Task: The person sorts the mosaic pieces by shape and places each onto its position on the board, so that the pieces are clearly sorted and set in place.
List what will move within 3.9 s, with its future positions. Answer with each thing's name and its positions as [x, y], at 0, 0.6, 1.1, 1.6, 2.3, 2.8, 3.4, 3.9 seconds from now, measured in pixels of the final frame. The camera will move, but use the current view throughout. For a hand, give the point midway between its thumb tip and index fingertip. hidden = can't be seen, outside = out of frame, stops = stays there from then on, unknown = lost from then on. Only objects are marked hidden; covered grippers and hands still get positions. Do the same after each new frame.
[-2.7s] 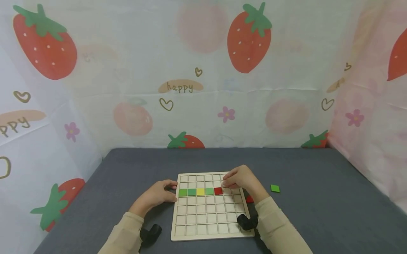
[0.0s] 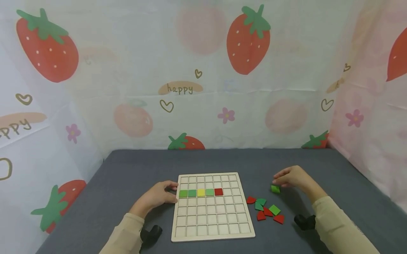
light green square tile: [275, 189] [276, 189] [274, 190] [273, 189] [274, 192] [274, 192] [268, 189] [262, 188]
right hand: [266, 177] [268, 182] [268, 186] [267, 186] [266, 185] [266, 186] [262, 184] [256, 182]

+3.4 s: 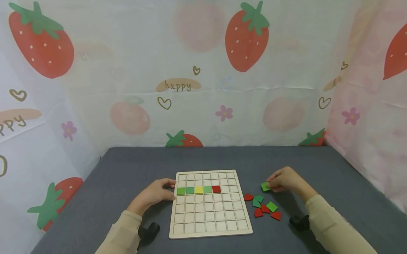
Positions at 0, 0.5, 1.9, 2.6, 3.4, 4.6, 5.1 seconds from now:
light green square tile: [266, 186] [259, 186] [239, 183] [229, 184] [226, 187] stops
right hand: [259, 181] [253, 179] [235, 177] [226, 178] [223, 180] [223, 183] [229, 179]

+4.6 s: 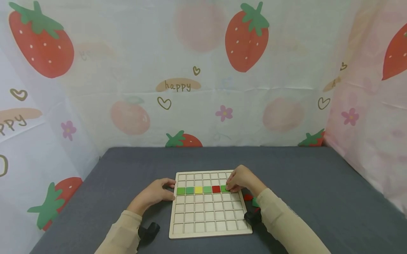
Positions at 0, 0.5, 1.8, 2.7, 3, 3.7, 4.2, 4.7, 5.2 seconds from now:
right hand: [222, 183] [228, 179] [250, 185] [263, 193] [264, 195] [263, 199] [264, 200] stops

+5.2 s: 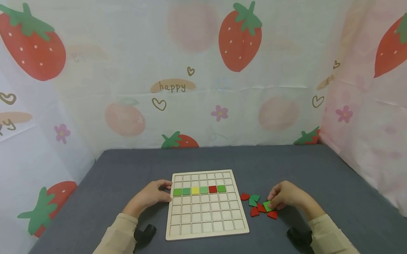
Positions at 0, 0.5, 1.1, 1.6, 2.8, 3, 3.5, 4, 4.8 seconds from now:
light green square tile: [268, 206] [267, 202] [257, 198] [247, 191] [233, 186] stops
right hand: [263, 199] [261, 195] [252, 191] [242, 185] [229, 179] [228, 180] [227, 181] [227, 182] [234, 182]

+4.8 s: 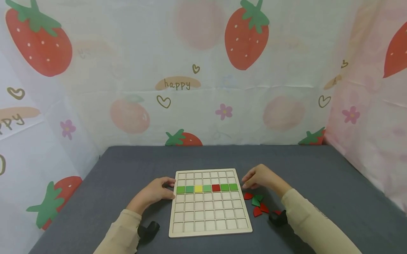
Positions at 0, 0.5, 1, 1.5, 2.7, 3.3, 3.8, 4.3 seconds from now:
red quarter-circle tile: [248, 196] [248, 196] [248, 196] [248, 198] [221, 191] [203, 192] [192, 195] [185, 196]
right hand: [237, 181] [240, 186] [241, 190] [244, 192] [217, 185] [201, 186] [191, 189] [185, 189]

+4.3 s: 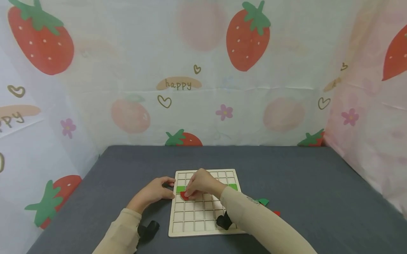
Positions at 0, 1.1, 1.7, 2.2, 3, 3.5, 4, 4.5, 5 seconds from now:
dark green quarter-circle tile: [264, 202] [264, 202] [264, 202] [264, 202] [264, 202] [264, 202] [264, 202] [269, 205] [273, 208]
right hand: [184, 189] [182, 191] [182, 191] [191, 186] [223, 183] [237, 186] [245, 191] [248, 197] [251, 201]

